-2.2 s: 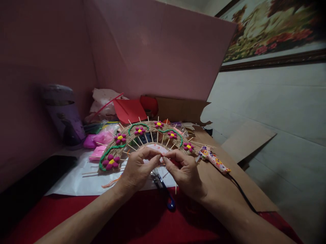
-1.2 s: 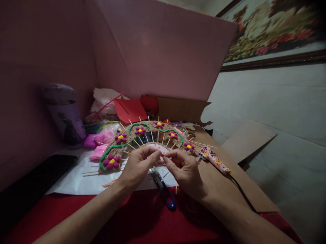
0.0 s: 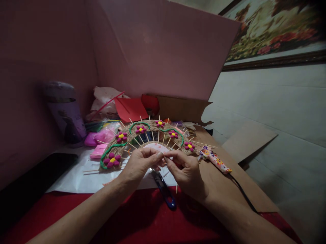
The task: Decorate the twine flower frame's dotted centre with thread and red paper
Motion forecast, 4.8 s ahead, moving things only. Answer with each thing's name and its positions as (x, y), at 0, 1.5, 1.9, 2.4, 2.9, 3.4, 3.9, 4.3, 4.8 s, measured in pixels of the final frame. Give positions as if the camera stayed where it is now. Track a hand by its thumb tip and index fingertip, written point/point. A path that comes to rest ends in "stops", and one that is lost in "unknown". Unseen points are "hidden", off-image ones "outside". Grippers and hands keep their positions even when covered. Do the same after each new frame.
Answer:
left hand: (165, 154)/(165, 160) (163, 156)/(165, 158) (162, 155)/(165, 157) (163, 157)/(165, 157) (162, 154)/(165, 156) (163, 156)/(165, 159) (163, 157)/(164, 159) (164, 157)/(165, 162) (161, 160)/(158, 166)

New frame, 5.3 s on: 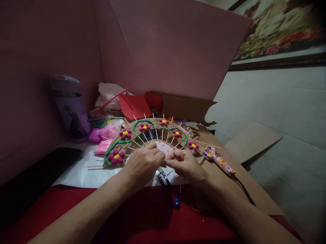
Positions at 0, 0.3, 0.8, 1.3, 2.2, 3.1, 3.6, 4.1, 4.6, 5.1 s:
thin orange thread: (165, 160) (167, 155) stops
left hand: (165, 160)/(161, 164) (166, 157)/(168, 160) (168, 156)/(168, 161) (162, 157)/(165, 160) (165, 155)/(170, 156) (162, 158)/(164, 162) (163, 158)/(167, 160) (163, 157)/(167, 158) (162, 157)/(166, 160) (166, 159)/(173, 159)
right hand: (165, 161)/(168, 165) (167, 156)/(168, 159) (168, 156)/(168, 158) (168, 158)/(168, 161) (169, 157)/(168, 158) (168, 158)/(168, 161) (168, 158)/(165, 158) stops

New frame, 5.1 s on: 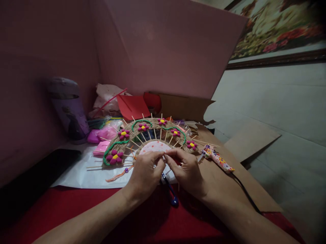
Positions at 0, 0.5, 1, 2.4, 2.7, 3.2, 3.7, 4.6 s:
left hand: (163, 158)/(171, 158) (164, 156)/(169, 156) (161, 156)/(164, 159) stops

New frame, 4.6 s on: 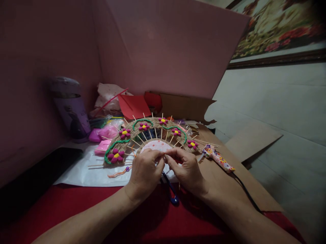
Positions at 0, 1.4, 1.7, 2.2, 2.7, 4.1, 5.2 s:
left hand: (162, 156)/(167, 156) (163, 156)/(168, 156) (164, 157)/(170, 155) (164, 154)/(168, 155) (168, 152)/(165, 158) (163, 156)/(167, 157) (164, 155)/(168, 156)

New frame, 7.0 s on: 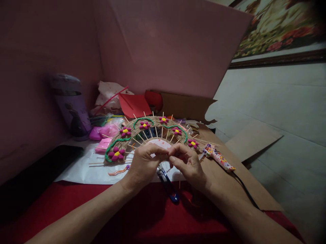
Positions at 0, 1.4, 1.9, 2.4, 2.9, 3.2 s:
right hand: (170, 157)/(170, 157) (167, 155)/(164, 155) (170, 156)/(166, 156) (169, 154)/(169, 157) (167, 154)/(166, 156) (168, 154)/(166, 153)

